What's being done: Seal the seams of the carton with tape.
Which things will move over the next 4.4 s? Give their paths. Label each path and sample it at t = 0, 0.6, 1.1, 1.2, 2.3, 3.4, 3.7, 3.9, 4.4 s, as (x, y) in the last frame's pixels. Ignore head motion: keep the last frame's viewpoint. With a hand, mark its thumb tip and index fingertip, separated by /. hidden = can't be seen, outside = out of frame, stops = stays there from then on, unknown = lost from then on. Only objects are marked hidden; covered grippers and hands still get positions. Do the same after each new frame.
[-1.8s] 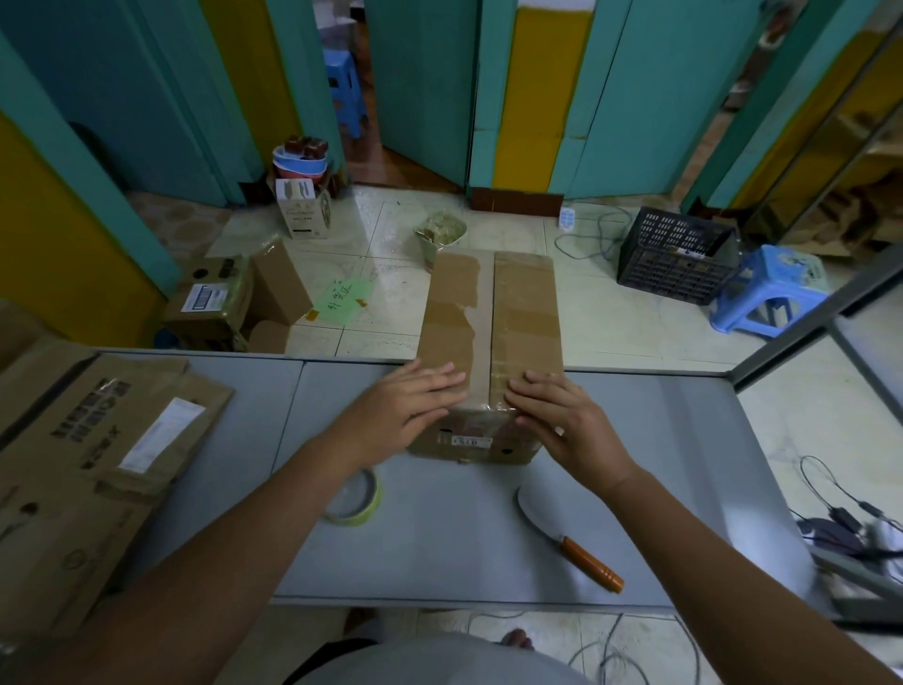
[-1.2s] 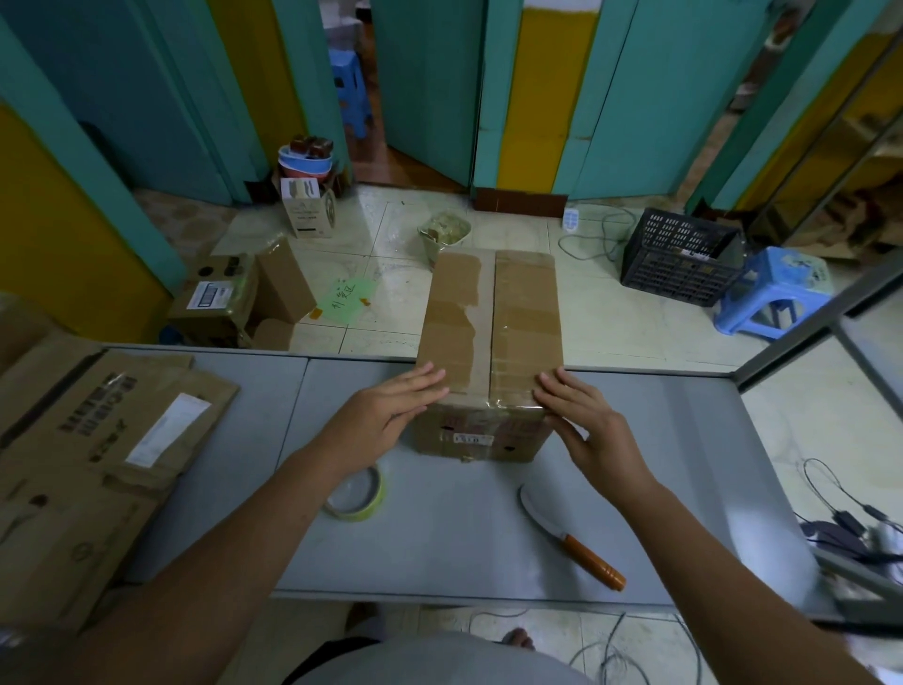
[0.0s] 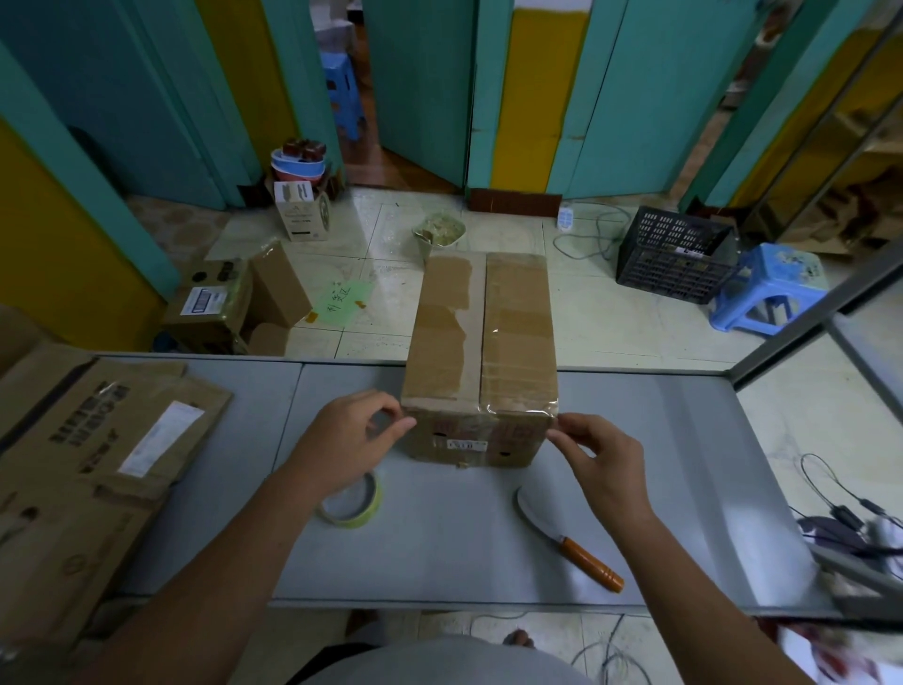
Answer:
large brown carton with pink print: (480, 357) (477, 358) (482, 359) (480, 359) (455, 351) (461, 346) (462, 349) (452, 328) (483, 335)
left hand: (408, 419)/(402, 419) (397, 415)/(410, 384) (412, 414)/(413, 381) (412, 417)/(413, 384) (396, 349)/(396, 348) (404, 361)/(403, 355) (373, 374)/(403, 378) (378, 378)/(402, 378) (426, 415)/(415, 362)
right hand: (550, 438)/(555, 421) (552, 432)/(543, 394) (547, 435)/(548, 399) (542, 436)/(545, 399) (552, 398)/(547, 391) (509, 388)/(533, 340) (622, 358)/(624, 339) (593, 353)/(569, 358) (615, 361)/(577, 367)

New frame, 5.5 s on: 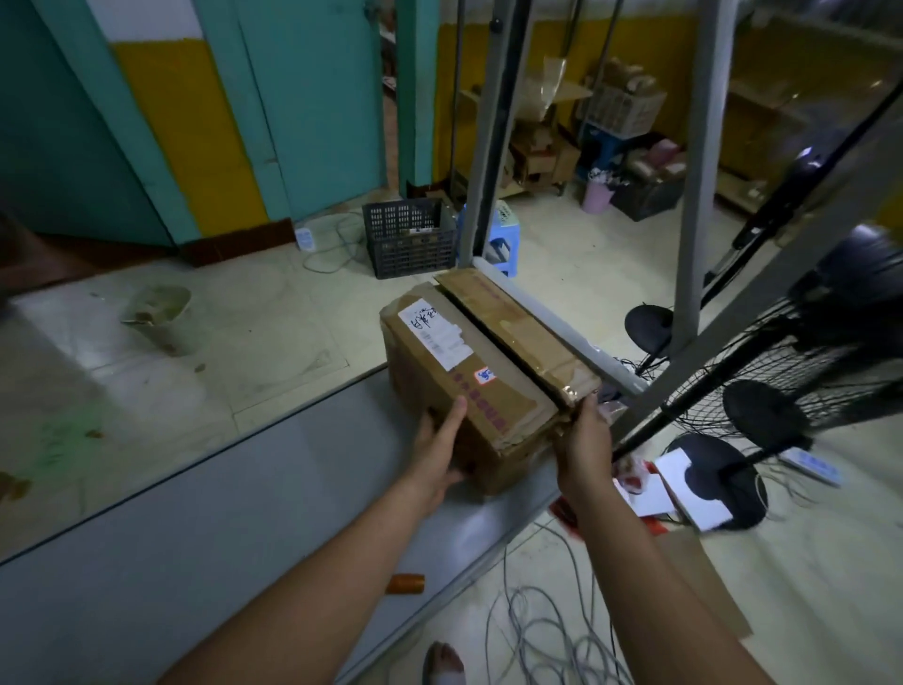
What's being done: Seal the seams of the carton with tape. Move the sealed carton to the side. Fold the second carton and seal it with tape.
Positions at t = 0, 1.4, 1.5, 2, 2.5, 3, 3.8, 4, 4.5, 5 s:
large brown carton with pink print: (487, 379) hidden hidden hidden hidden outside stops
small brown carton with black print and white label: outside outside outside outside outside outside (245, 444) (234, 447) (230, 469) (228, 478)
left hand: (463, 399)/(452, 400) outside outside outside unknown
right hand: (584, 392)/(563, 399) outside outside outside outside outside (275, 416)/(282, 389) (253, 373)/(282, 335) (250, 360)/(241, 324) (253, 366)/(210, 359)

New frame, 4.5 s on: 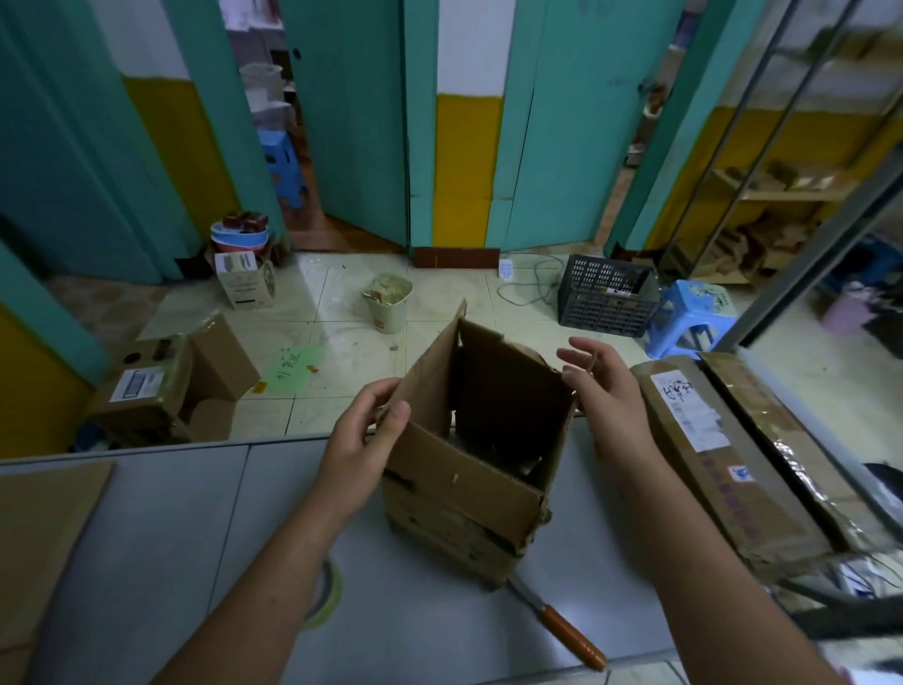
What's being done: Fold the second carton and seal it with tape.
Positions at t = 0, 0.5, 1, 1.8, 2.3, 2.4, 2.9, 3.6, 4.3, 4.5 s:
small brown carton with black print and white label: (477, 449) (466, 456) (475, 462) (468, 464) (441, 380) (436, 375) (447, 441) (458, 488) (451, 497) (454, 498)
left hand: (401, 400)/(404, 374) (422, 415)/(398, 380) (417, 466)/(440, 408) (431, 450)/(411, 393) (404, 451)/(368, 378) (405, 453)/(378, 395) (362, 497)/(373, 480) (379, 487)/(396, 507) (395, 451)/(366, 382) (418, 429)/(416, 365)
right hand: (570, 375)/(566, 344) (564, 379)/(534, 362) (538, 377)/(534, 354) (515, 395)/(524, 397) (464, 427)/(485, 369) (458, 450)/(474, 398) (469, 549)/(488, 513) (487, 586)/(491, 543) (501, 519)/(522, 440) (503, 511)/(514, 443)

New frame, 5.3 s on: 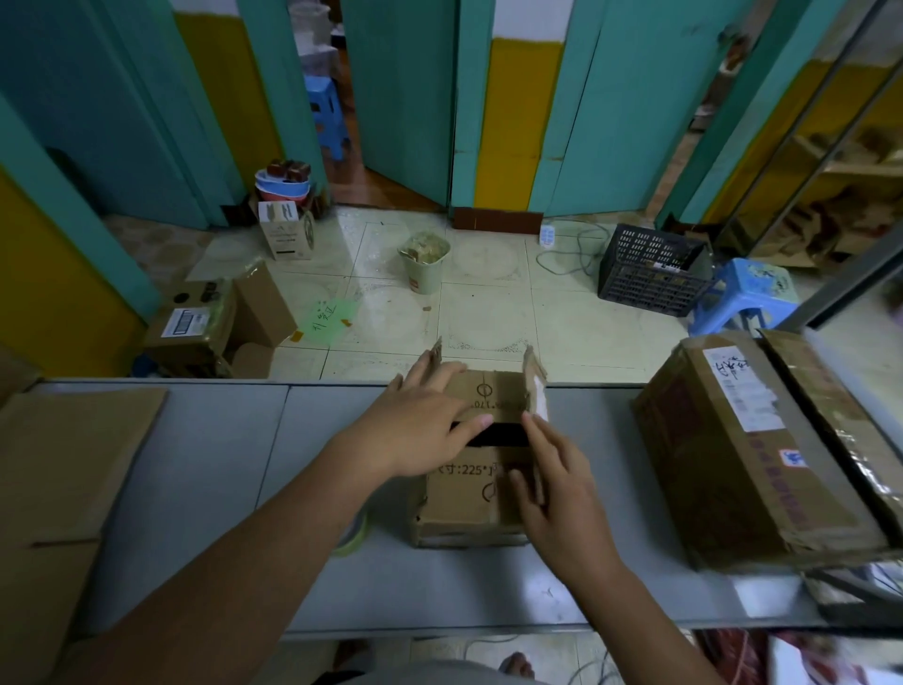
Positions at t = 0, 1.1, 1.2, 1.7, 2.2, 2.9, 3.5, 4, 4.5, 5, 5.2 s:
yellow-green roll of clear tape: (348, 531) (348, 531) (348, 531) (348, 531) (325, 495) (432, 380) (477, 409) (452, 420) (475, 415) (494, 435) (510, 436)
left hand: (489, 414)/(471, 425) (479, 451)/(473, 402) (482, 453)/(474, 404) (377, 441)/(372, 415) (345, 512)/(343, 495) (446, 429)/(452, 423) (473, 442)/(467, 447) (470, 408)/(464, 425) (466, 419)/(471, 427) (478, 410)/(484, 437) (479, 431)/(491, 434)
right hand: (517, 473)/(531, 414) (485, 513)/(499, 444) (488, 510)/(502, 443) (481, 503)/(492, 434) (490, 482)/(491, 438) (459, 398)/(465, 351) (504, 387)/(504, 370) (519, 381)/(525, 372) (526, 351)/(539, 332) (510, 360)/(517, 343) (494, 373)/(497, 359)

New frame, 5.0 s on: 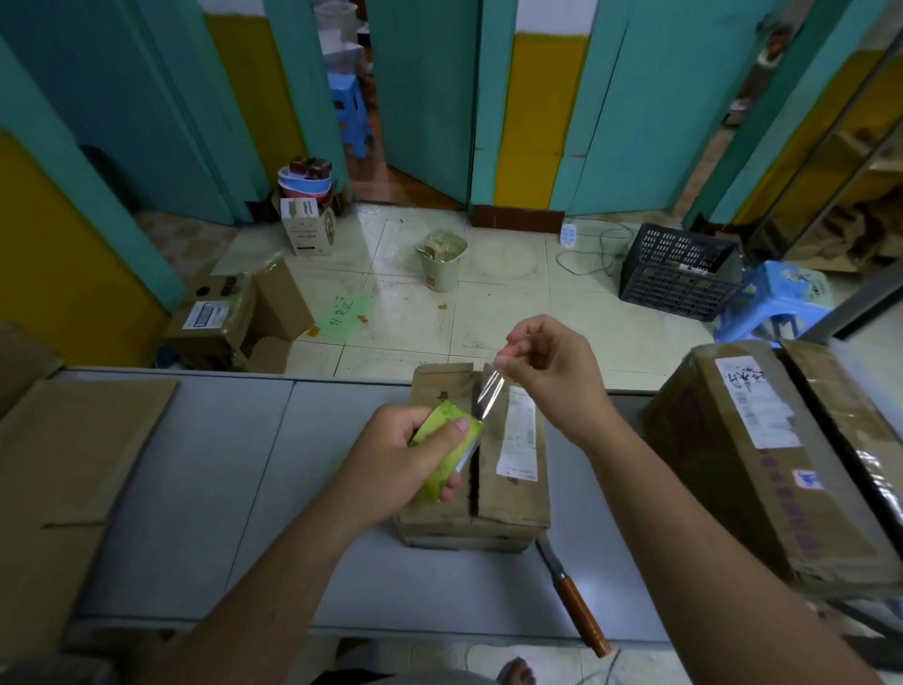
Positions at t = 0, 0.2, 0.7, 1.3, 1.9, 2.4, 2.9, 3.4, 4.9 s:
small brown carton with black print and white label: (474, 459) (474, 459) (479, 455) (458, 436) (455, 435) (455, 435) (455, 435) (458, 435) (464, 431)
yellow-green roll of clear tape: (444, 449) (456, 453) (443, 446) (439, 403) (427, 406) (347, 399) (359, 403) (361, 415) (356, 378)
left hand: (464, 415)/(469, 443) (460, 438)/(476, 441) (439, 450)/(446, 440) (439, 387)/(442, 390) (431, 401)/(423, 401) (374, 365)/(341, 390) (408, 385)/(431, 366) (409, 398)/(411, 410) (394, 381)/(390, 390)
right hand: (503, 364)/(511, 347) (489, 377)/(492, 362) (481, 377)/(483, 368) (538, 417)/(556, 414) (548, 398)/(566, 393) (573, 388)/(591, 377) (582, 390)/(597, 378) (561, 411)/(579, 403) (574, 416)/(598, 410)

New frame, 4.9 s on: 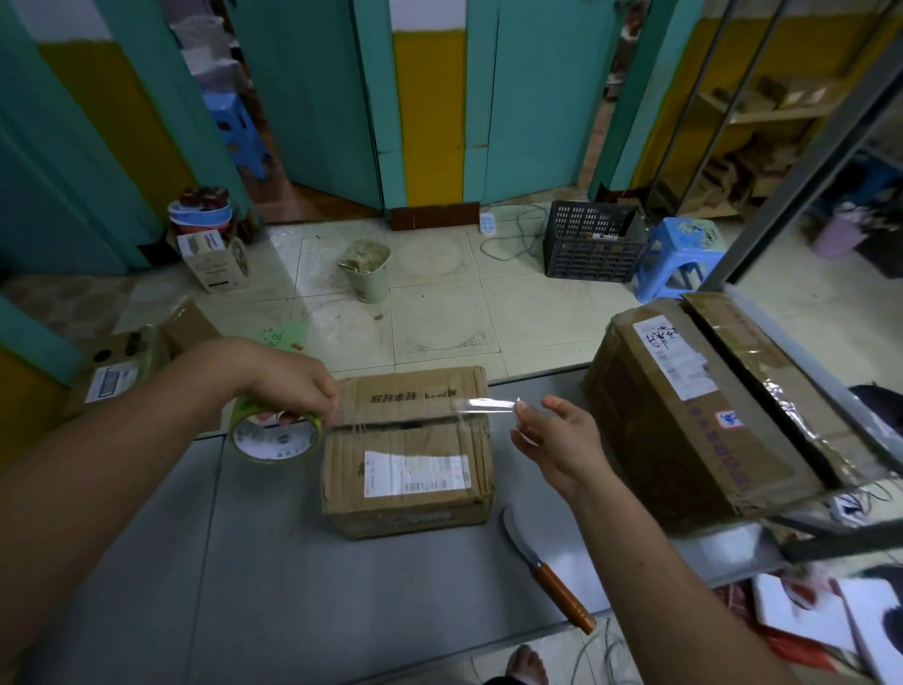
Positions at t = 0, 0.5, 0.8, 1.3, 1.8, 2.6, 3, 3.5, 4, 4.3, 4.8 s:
small brown carton with black print and white label: (409, 452) (409, 450) (409, 451) (408, 451) (409, 456) (396, 466) (390, 465) (388, 466) (387, 467) stops
yellow-green roll of clear tape: (277, 428) (278, 429) (282, 436) (283, 447) (280, 469) (289, 490) (274, 488) (273, 499) (273, 506) stops
left hand: (327, 416)/(323, 427) (327, 419)/(321, 429) (330, 425)/(317, 433) (329, 428)/(315, 438) (330, 444)/(309, 458) (331, 461)/(315, 483) (318, 466)/(317, 479) (320, 473)/(316, 486) (324, 475)/(318, 486) (313, 477)/(317, 475) (308, 473)/(308, 469)
right hand: (516, 409)/(537, 397) (512, 415)/(533, 404) (505, 420)/(525, 410) (485, 431)/(504, 431) (472, 415)/(469, 427) (369, 451)/(375, 408) (368, 479)/(382, 408) (370, 480)/(385, 408) (371, 479)/(385, 410) (371, 479)/(387, 411) (384, 474)/(375, 426)

